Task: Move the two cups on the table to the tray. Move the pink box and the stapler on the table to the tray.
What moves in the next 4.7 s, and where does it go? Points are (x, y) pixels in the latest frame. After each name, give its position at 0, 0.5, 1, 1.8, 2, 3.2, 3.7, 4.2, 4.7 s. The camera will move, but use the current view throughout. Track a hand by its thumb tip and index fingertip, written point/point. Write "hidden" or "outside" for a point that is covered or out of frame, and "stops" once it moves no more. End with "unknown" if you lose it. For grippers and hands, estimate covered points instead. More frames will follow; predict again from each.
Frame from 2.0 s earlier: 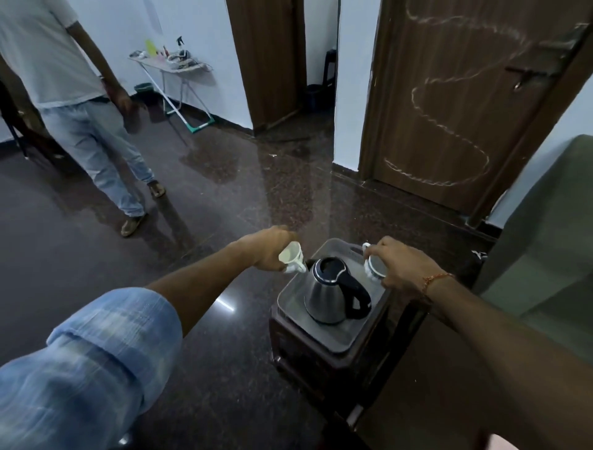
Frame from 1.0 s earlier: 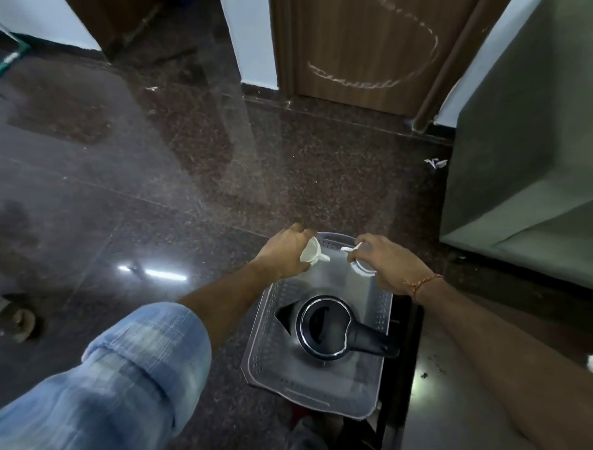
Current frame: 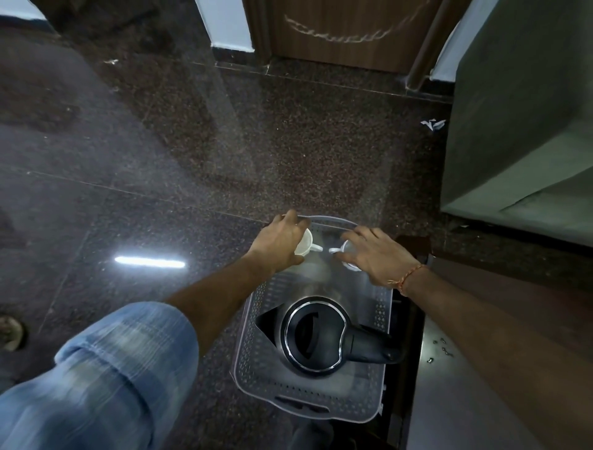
left hand: (300, 259)/(305, 223) (332, 232)/(331, 179) (529, 186)/(543, 65) outside outside outside outside outside outside
right hand: (370, 263)/(331, 251) (387, 247)/(361, 220) outside unknown

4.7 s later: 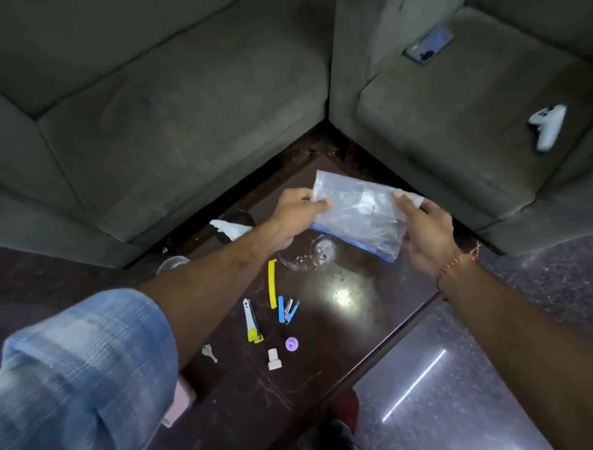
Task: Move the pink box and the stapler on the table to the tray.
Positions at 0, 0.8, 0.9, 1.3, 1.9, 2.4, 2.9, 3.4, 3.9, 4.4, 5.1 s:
clear zip bag with blue seal: (361, 213) outside outside hidden hidden outside outside outside outside outside outside

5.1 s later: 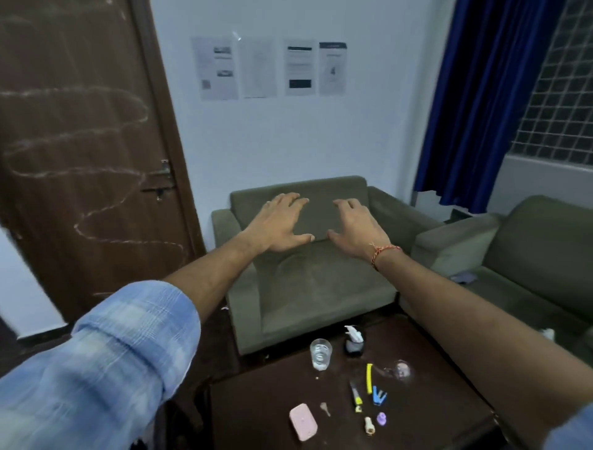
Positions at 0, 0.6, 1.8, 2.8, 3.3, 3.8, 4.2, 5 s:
pink box: (303, 421) (303, 421) (304, 420) (288, 358) (256, 275) (211, 284) (91, 357) (40, 445)
silver and yellow stapler: (356, 396) (356, 396) (352, 394) (325, 346) (293, 258) (249, 264) (158, 319) (99, 418)
left hand: (313, 236)/(305, 196) (363, 254)/(356, 225) (314, 444)/(300, 396) (300, 378)/(277, 340) (266, 295)/(243, 256) (222, 303)/(198, 264) (104, 381)/(87, 337) (60, 447)/outside
right hand: (329, 232)/(338, 201) (380, 247)/(389, 224) (347, 391)/(355, 396) (323, 349)/(330, 351) (294, 263)/(299, 264) (251, 270)/(256, 270) (157, 325)/(161, 320) (100, 414)/(100, 414)

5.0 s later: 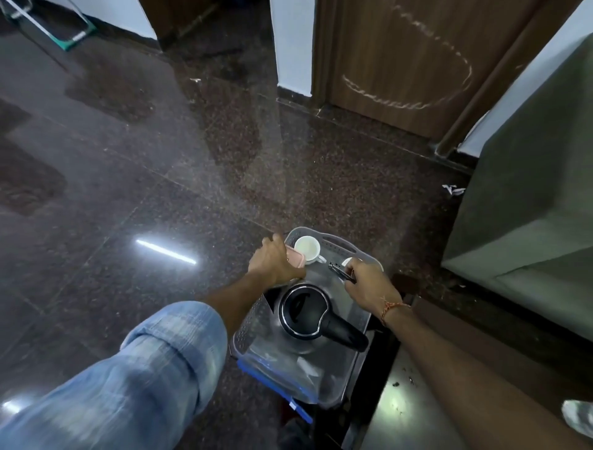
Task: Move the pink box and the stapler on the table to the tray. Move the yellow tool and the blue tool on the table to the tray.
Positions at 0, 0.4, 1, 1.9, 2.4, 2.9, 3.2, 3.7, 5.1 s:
pink box: (294, 258) (298, 264) (302, 269) (300, 276) stops
silver and yellow stapler: (340, 272) (330, 284) (326, 289) (332, 290) stops
left hand: (306, 274)/(278, 246) (313, 277)/(281, 251) (318, 282)/(286, 253) (316, 269)/(295, 233) outside/(587, 222) outside outside outside outside
right hand: (349, 281)/(346, 278) (340, 291)/(339, 286) (335, 294)/(334, 291) (350, 277)/(348, 269) outside outside outside outside outside

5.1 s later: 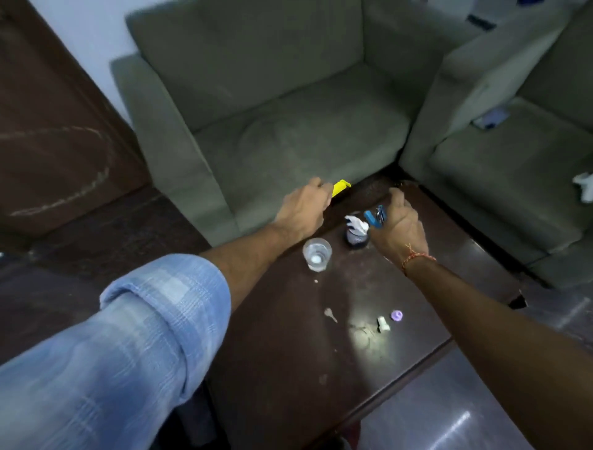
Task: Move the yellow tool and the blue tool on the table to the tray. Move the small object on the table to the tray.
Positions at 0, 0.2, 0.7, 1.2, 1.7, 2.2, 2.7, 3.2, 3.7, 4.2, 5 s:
long yellow clip tool: (339, 187) (260, 162) outside outside outside (38, 441) (38, 441) stops
small blue tool: (375, 217) (313, 196) outside outside (29, 410) (75, 417) (53, 423) stops
left hand: (313, 206)/(325, 202) (232, 182)/(241, 179) outside outside outside outside outside (11, 398)/(12, 380) (207, 248)/(211, 202) (334, 237)/(341, 190) (380, 328)/(381, 304)
right hand: (369, 228)/(390, 192) (314, 213)/(332, 168) outside outside (25, 414)/(3, 392) (70, 411)/(50, 398) (65, 425)/(43, 406) (64, 369)/(50, 334) (274, 230)/(277, 187) (389, 208)/(402, 171) (410, 309)/(407, 294)

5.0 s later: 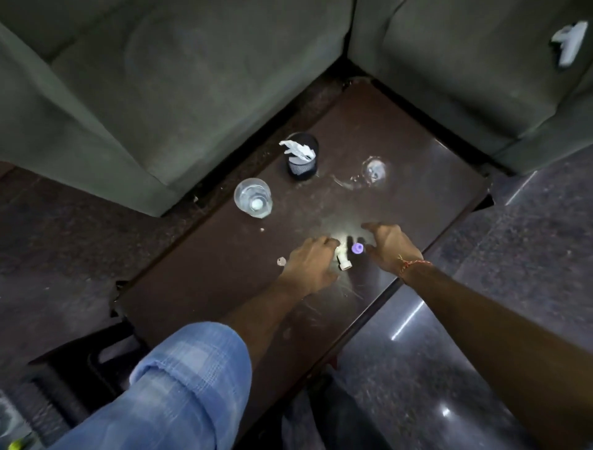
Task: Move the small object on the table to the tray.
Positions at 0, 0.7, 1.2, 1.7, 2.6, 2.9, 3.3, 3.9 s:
small white plastic piece: (344, 260) (345, 257) (328, 221) (270, 89) outside outside outside outside
small purple cap: (357, 248) (355, 251) (361, 220) (352, 79) outside outside outside outside
left hand: (337, 273)/(336, 245) (342, 259)/(340, 249) (326, 230)/(325, 211) (266, 108)/(261, 70) outside outside outside outside
right hand: (369, 244)/(365, 226) (354, 252)/(351, 254) (360, 225)/(356, 215) (349, 94)/(349, 101) outside outside outside outside

